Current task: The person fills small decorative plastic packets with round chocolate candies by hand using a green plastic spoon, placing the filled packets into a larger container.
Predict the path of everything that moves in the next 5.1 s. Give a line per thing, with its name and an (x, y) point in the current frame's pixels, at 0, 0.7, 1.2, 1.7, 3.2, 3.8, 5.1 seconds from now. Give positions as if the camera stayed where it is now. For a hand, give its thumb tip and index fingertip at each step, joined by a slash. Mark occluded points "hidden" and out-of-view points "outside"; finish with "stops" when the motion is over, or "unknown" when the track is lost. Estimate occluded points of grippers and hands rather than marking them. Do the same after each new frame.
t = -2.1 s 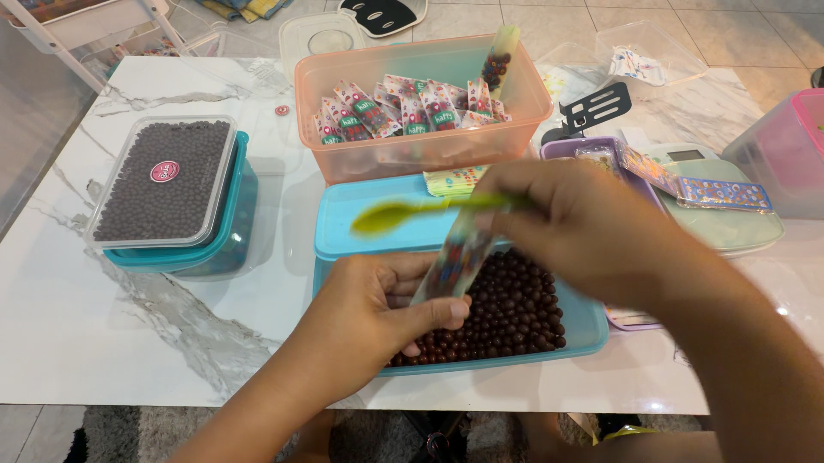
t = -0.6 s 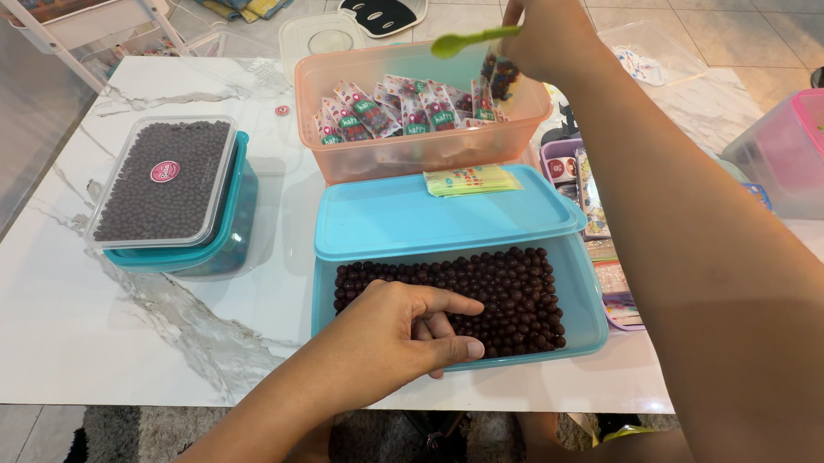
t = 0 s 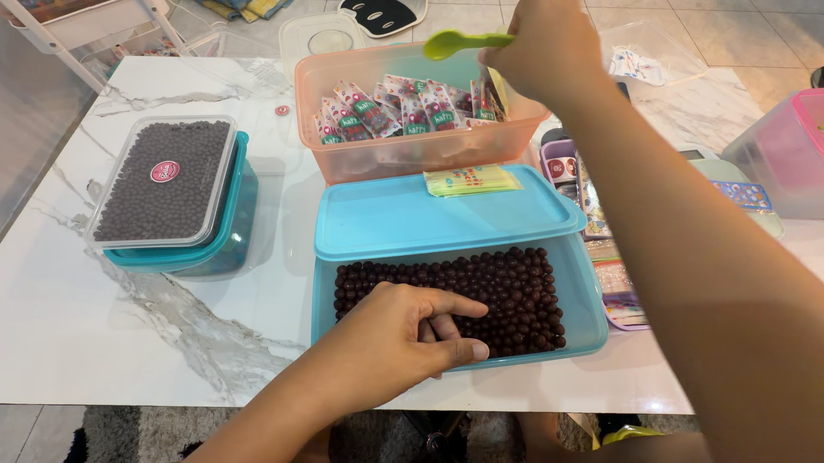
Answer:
green plastic spoon: (479, 41) (517, 7) (533, 24) (553, 46) (461, 100) hidden (356, 147)
yellow-green candy packet: (497, 87) (498, 71) (500, 69) (505, 111) hidden (520, 56) (403, 237)
left hand: (482, 354)/(481, 318) (484, 355)/(480, 319) (482, 357)/(481, 321) (480, 353)/(482, 319) (481, 358)/(480, 321) (481, 341)/(487, 313) (384, 191)/(426, 191)
right hand: (485, 61)/(519, 46) (510, 42)/(527, 39) (511, 25)/(523, 28) (536, 92)/(546, 79) (525, 102)/(516, 106) (503, 107)/(506, 105) (399, 191)/(403, 190)

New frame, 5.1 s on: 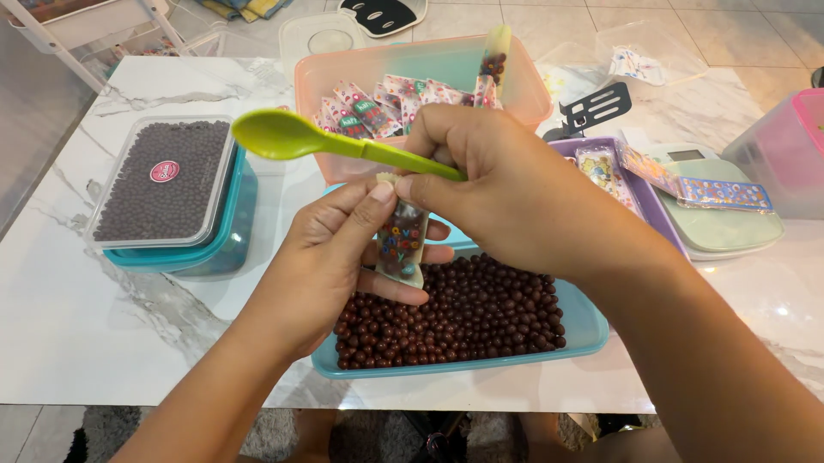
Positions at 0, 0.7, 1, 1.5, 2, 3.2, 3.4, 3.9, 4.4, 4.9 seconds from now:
green plastic spoon: (354, 147) (574, 11) (479, 17) (449, 7) (462, 4) hidden hidden hidden hidden (440, 16)
yellow-green candy packet: (402, 237) (463, 251) (437, 216) (408, 103) (464, 54) (488, 34) (502, 34) (462, 21) (445, 43) (451, 81)
yellow-green candy packet: (494, 59) (494, 59) (487, 67) hidden hidden hidden hidden (472, 80) stops
left hand: (382, 191)/(425, 191) (468, 246)/(476, 244) (443, 211)/(456, 209) (405, 113)/(409, 101) (362, 101)/(376, 93) (328, 100)/(348, 102) (329, 99)/(349, 103) (333, 101)/(351, 106) (325, 102)/(340, 107) (325, 106)/(342, 109)
right hand: (398, 190)/(402, 190) (532, 47)/(518, 65) (485, 63)/(482, 78) (425, 71)/(427, 71) (485, 28)/(484, 26) (495, 11)/(510, 24) (494, 16)/(507, 29) (490, 11)/(496, 26) outside/(457, 15) (441, 63)/(466, 47)

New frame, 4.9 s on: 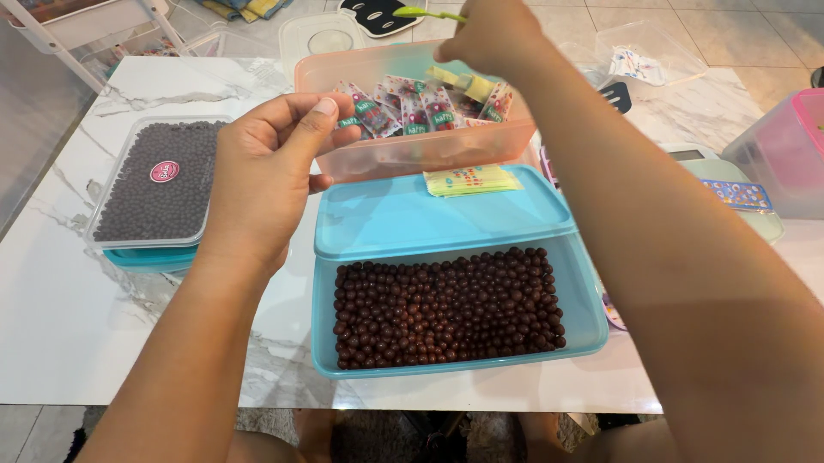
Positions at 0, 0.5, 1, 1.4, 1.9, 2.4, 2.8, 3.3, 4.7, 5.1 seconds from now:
green plastic spoon: (440, 15) (455, 18) (479, 60) (478, 24) (468, 23) (505, 7) (456, 189) (456, 173) (515, 300) (458, 325)
pink patterned candy packet: (497, 103) (497, 103) (497, 106) (498, 93) (495, 90) (493, 83) stops
yellow-green candy packet: hidden hidden hidden hidden hidden hidden hidden (451, 184) (387, 221) (396, 208)
left hand: (327, 106)/(343, 109) (332, 107)/(348, 109) (321, 107)/(338, 113) (307, 107)/(325, 113) (300, 110)/(318, 118) (305, 114)/(323, 124) (345, 139)/(356, 147) (355, 148)/(361, 152) (399, 204)/(402, 223) (403, 205)/(401, 217)
right hand: (442, 63)/(466, 46) (480, 50)/(487, 44) (502, 89)/(525, 65) (512, 58)/(531, 52) (497, 56)/(498, 42) (504, 36)/(493, 35) (477, 201)/(459, 175) (473, 185)/(459, 169) (572, 311)/(567, 298) (490, 322)/(484, 317)

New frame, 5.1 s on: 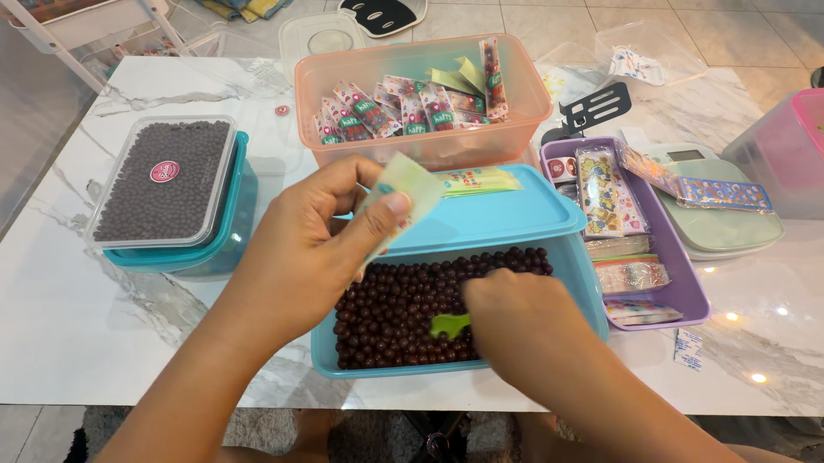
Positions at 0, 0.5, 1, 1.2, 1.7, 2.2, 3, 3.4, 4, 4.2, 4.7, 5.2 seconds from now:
green plastic spoon: (458, 323) (445, 317) (526, 269) (523, 269) (493, 290) (482, 264) (452, 331) (456, 322) (547, 273) (536, 279) (523, 262) (538, 270)
yellow-green candy packet: (397, 206) (385, 242) (410, 300) (418, 305) (423, 313) (425, 305) (426, 296) (418, 293) (430, 307) (438, 311) (444, 307) (442, 290)
left hand: (403, 202)/(401, 215) (385, 221)/(400, 247) (409, 285)/(394, 325) (419, 289)/(411, 325) (458, 352)/(422, 322) (450, 335)/(422, 287) (456, 354)/(412, 306) (452, 337)/(411, 298) (455, 352)/(420, 309) (460, 355)/(430, 310) (469, 352)/(439, 304) (468, 339)/(443, 287)
right hand: (490, 320)/(484, 315) (468, 313)/(467, 311) (559, 260)/(561, 265) (557, 258)/(562, 267) (511, 288)/(518, 297) (511, 264)/(532, 259) (473, 333)/(461, 324) (467, 328)/(461, 318) (573, 274)/(577, 277) (562, 278)/(567, 284) (556, 259)/(574, 257) (580, 265)/(581, 269)

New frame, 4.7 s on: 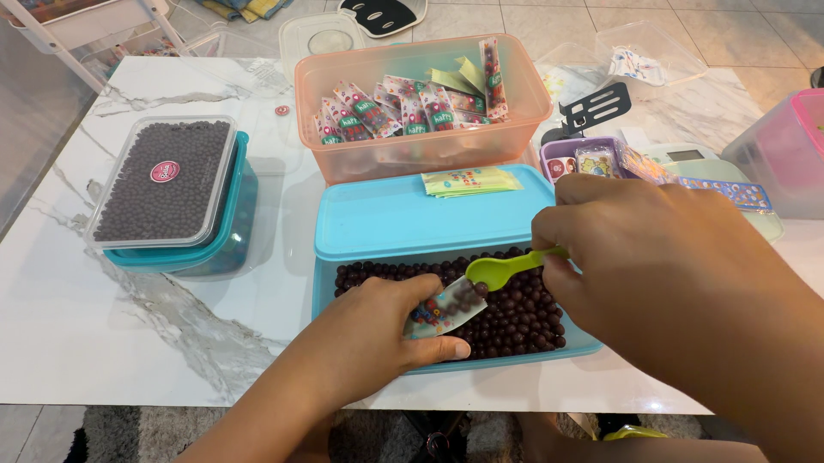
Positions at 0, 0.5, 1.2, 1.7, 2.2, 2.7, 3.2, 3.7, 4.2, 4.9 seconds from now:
green plastic spoon: (523, 264) (538, 272) (497, 319) (554, 238) (539, 158) (446, 197) (456, 204) (551, 110) (518, 16) (481, 153)
yellow-green candy packet: (444, 309) (442, 291) (430, 278) (450, 291) (456, 273) (450, 269) (448, 302) (510, 213) (512, 77) (506, 81)
left hand: (469, 354)/(439, 306) (468, 340)/(443, 289) (455, 314)/(431, 268) (471, 336)/(445, 299) (489, 316)/(455, 269) (486, 300)/(475, 270) (450, 265)/(461, 272) (489, 322)/(492, 287) (492, 356)/(495, 320) (496, 352)/(499, 316)
right hand: (555, 261)/(573, 259) (580, 267)/(581, 271) (527, 318)/(516, 322) (599, 239)/(597, 237) (537, 211)/(550, 212) (455, 226)/(486, 239) (455, 242)/(464, 243) (556, 185)/(549, 185) (535, 49)/(539, 40) (494, 175)/(506, 158)

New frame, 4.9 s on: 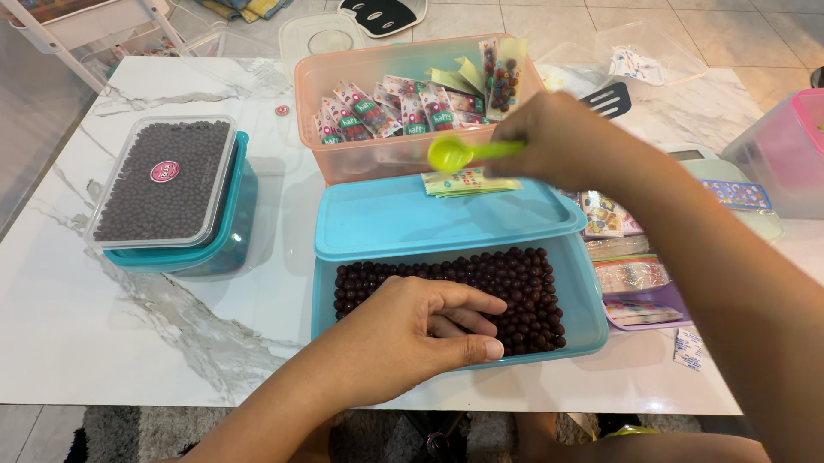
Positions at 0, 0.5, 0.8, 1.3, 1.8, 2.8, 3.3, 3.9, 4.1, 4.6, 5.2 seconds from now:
green plastic spoon: (482, 152) (467, 167) (470, 163) (429, 189) (430, 171) (498, 243) (520, 304) (459, 319) (504, 297) (537, 287) (540, 285)
yellow-green candy packet: hidden hidden hidden hidden (454, 191) (403, 290) (409, 290) (399, 290) (409, 302) (446, 326) (446, 321)
left hand: (497, 351)/(500, 314) (485, 337)/(493, 311) (483, 336)/(491, 308) (484, 332)/(492, 305) (472, 328)/(482, 301) (419, 274)/(420, 286) (409, 286)/(394, 316) (391, 293)/(404, 314) (403, 301)/(392, 329) (441, 326)/(435, 335) (441, 320)/(445, 318)
right hand: (495, 174)/(507, 156) (495, 183)/(488, 170) (489, 183)/(491, 173) (460, 196)/(460, 179) (468, 187)/(465, 172) (523, 267)/(512, 268) (557, 299)/(547, 290) (484, 319)/(478, 314) (528, 295)/(521, 296) (565, 281)/(567, 282) (562, 276)/(566, 285)

